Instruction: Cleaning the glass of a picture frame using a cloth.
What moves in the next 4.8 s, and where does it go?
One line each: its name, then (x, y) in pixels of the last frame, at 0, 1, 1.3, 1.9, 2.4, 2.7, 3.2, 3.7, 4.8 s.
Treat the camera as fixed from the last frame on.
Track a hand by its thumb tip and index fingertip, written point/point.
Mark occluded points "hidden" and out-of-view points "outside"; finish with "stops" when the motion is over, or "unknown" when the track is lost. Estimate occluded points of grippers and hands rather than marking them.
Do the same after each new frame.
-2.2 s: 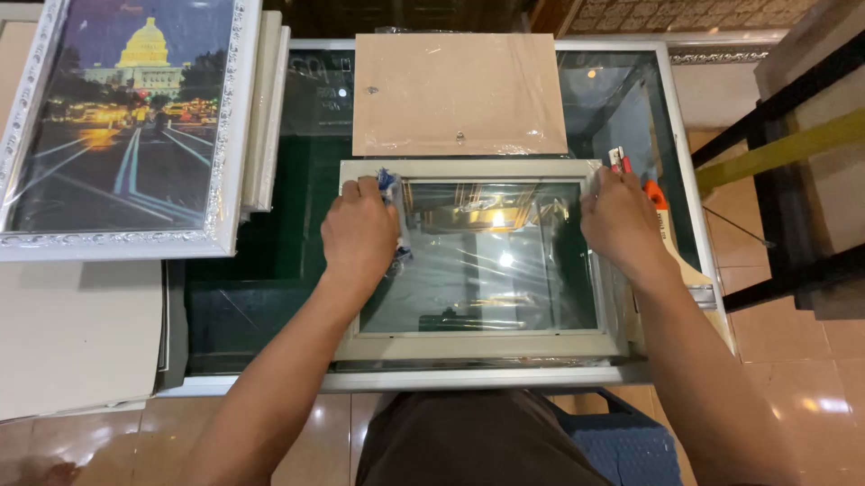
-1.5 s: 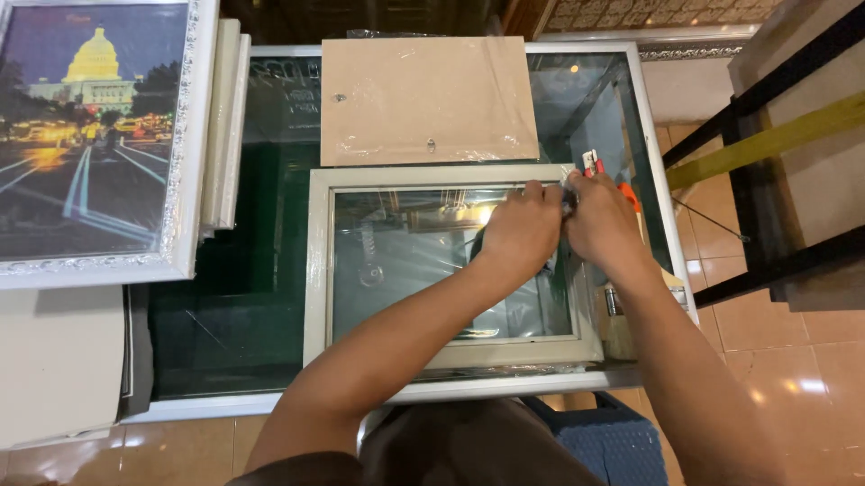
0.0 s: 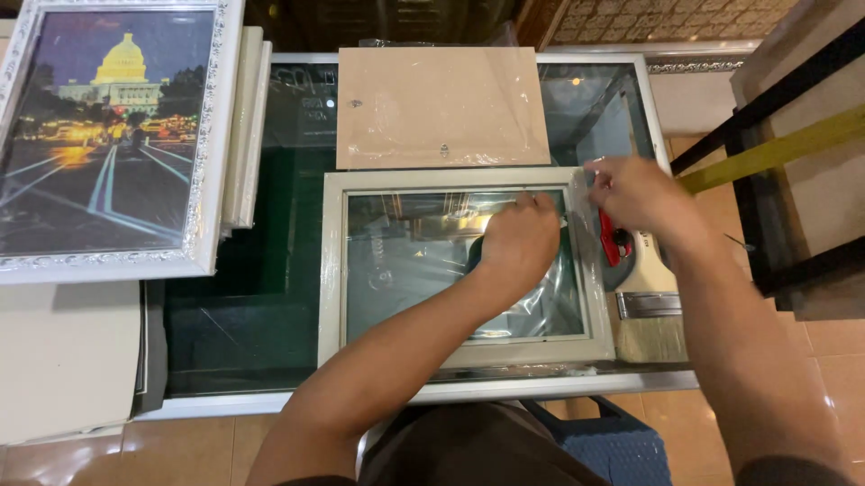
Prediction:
blue-grey cloth: hidden (576, 262) (572, 317) (504, 238) (453, 246) (475, 242) (372, 228) (369, 303) (574, 262)
left hand: (535, 223)/(530, 211) (552, 267)/(556, 260) (545, 319)/(553, 315) (498, 240)/(470, 194) (408, 387)/(334, 283) (406, 385)/(317, 282) (401, 385)/(321, 284) (399, 383)/(318, 285) (392, 380)/(321, 282)
right hand: (592, 197)/(586, 170) (583, 198)/(582, 189) (577, 168)/(578, 137) (503, 262)/(497, 228) (457, 269)/(453, 229) (488, 254)/(477, 211) (371, 260)/(375, 222) (391, 314)/(363, 291) (582, 282)/(561, 255)

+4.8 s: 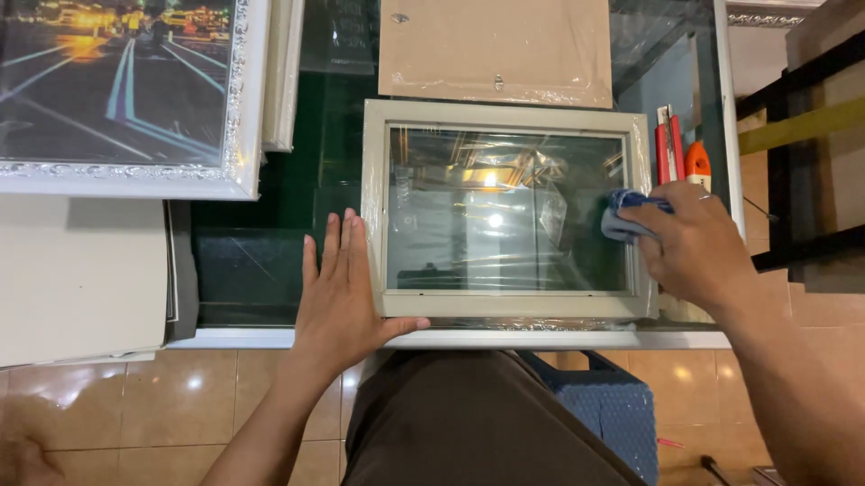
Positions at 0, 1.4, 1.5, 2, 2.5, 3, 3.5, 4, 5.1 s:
blue-grey cloth: (627, 216) (534, 185) (443, 181) (565, 181) (612, 183) (396, 138) (425, 251) (526, 152) (422, 189)
left hand: (427, 328)/(355, 222) (425, 324)/(356, 206) (424, 319)/(356, 205) (427, 318)/(355, 200) (421, 323)/(347, 197) (418, 340)/(354, 207) (424, 332)/(349, 206) (435, 326)/(360, 210) (437, 323)/(358, 208)
right hand: (632, 237)/(614, 207) (541, 217)/(528, 193) (453, 216)/(437, 195) (569, 207)/(565, 177) (616, 193)/(607, 171) (401, 169)/(386, 135) (433, 278)/(403, 253) (531, 180)/(524, 152) (433, 222)/(420, 189)

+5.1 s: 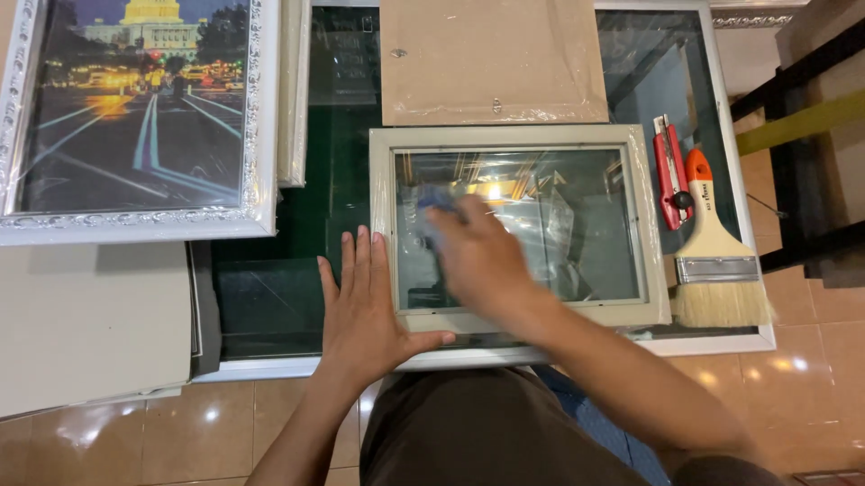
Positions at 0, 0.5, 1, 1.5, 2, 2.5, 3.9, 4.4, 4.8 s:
blue-grey cloth: (432, 213) (589, 217) (546, 172) (560, 153) (594, 252) (551, 309) (514, 316) (423, 180) (464, 161)
left hand: (455, 342)/(372, 236) (456, 350)/(381, 234) (452, 348)/(373, 231) (579, 363)/(567, 254) (616, 322)/(539, 230) (533, 339)/(512, 274) (500, 316)/(495, 284) (421, 177)/(401, 164) (466, 175)/(449, 173)
right hand: (445, 244)/(430, 213) (596, 238)/(589, 212) (563, 201)/(546, 171) (588, 173)/(566, 162) (607, 278)/(616, 244) (563, 334)/(575, 298) (536, 349)/(542, 290) (638, 171)/(661, 154) (634, 172)/(648, 171)

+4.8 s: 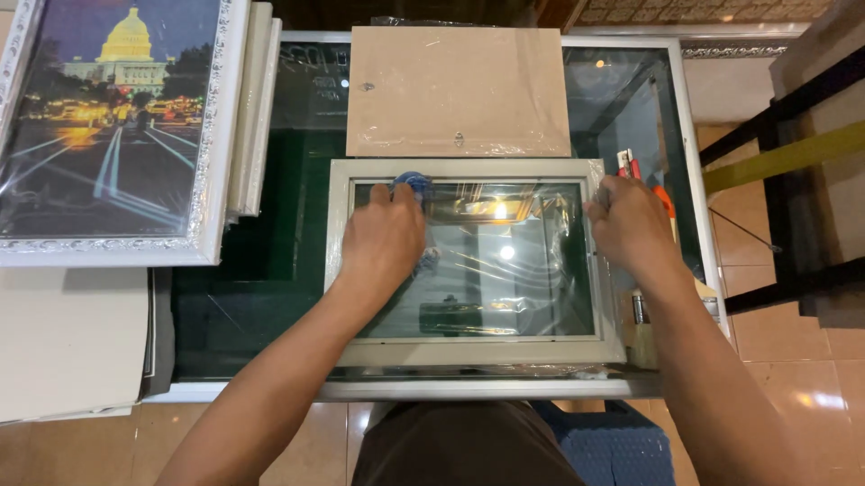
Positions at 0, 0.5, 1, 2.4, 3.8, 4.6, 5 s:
blue-grey cloth: (415, 193) (560, 193) (568, 327) (463, 203) (504, 237) (518, 205) (521, 227)
left hand: (416, 206)/(400, 204) (549, 219)/(544, 204) (543, 335)/(568, 325) (394, 379)/(326, 261) (394, 378)/(332, 266) stops
right hand: (589, 206)/(604, 205) (589, 209)/(599, 205) (588, 211)/(595, 207) (461, 229)/(480, 208) (499, 247)/(508, 221) (512, 224)/(530, 203) (512, 233)/(522, 208)

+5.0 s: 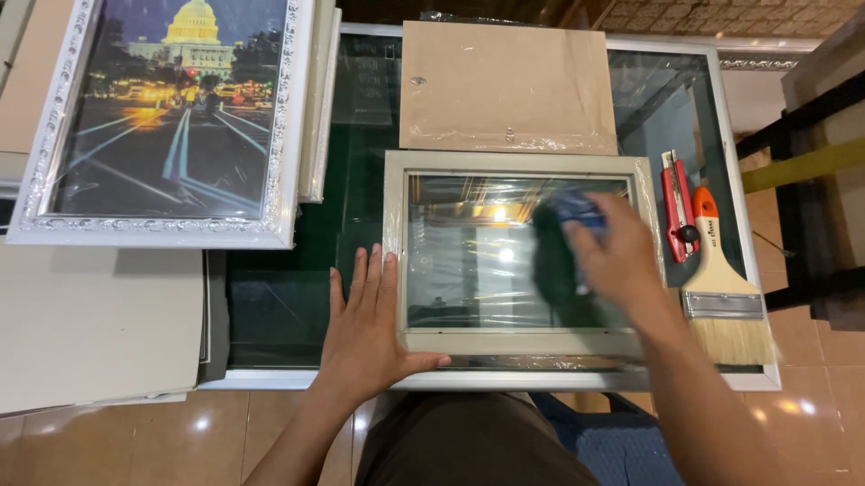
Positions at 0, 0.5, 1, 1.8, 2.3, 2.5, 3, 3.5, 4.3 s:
blue-grey cloth: (578, 219) (461, 275) (420, 229) (417, 276) (527, 239) (424, 231) (538, 208) (571, 206) (448, 296)
left hand: (449, 365)/(387, 252) (451, 367)/(389, 255) (452, 363)/(389, 254) (455, 358)/(387, 252) (462, 356)/(390, 240) (459, 352)/(389, 237) (457, 342)/(387, 227) (450, 319)/(382, 217) (459, 363)/(391, 252)
right hand: (570, 224)/(579, 199) (481, 297)/(486, 261) (439, 255)/(416, 220) (436, 317)/(420, 276) (528, 256)/(534, 223) (431, 265)/(425, 227) (541, 228)/(543, 196) (573, 218)/(580, 194) (476, 318)/(441, 294)

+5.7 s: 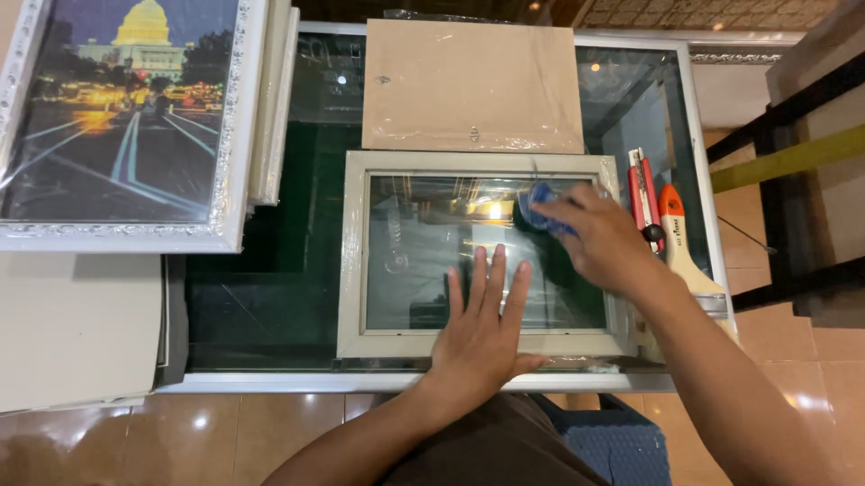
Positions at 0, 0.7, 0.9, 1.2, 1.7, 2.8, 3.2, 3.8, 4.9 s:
blue-grey cloth: (543, 209) (525, 202) (400, 206) (561, 191) (382, 182) (456, 248) (424, 208) (428, 196) (433, 335)
left hand: (544, 365)/(522, 268) (365, 233)/(343, 192) (367, 236)/(346, 194) (406, 364)/(340, 256) (406, 367)/(346, 264) (408, 363)/(343, 261) (407, 366)/(347, 253) (404, 368)/(355, 255) (417, 308)/(431, 286)
right hand: (558, 236)/(534, 207) (523, 217)/(534, 194) (412, 231)/(417, 198) (559, 206)/(565, 180) (402, 206)/(379, 179) (453, 251)/(452, 235) (423, 245)/(425, 208) (431, 225)/(429, 188) (444, 304)/(484, 243)

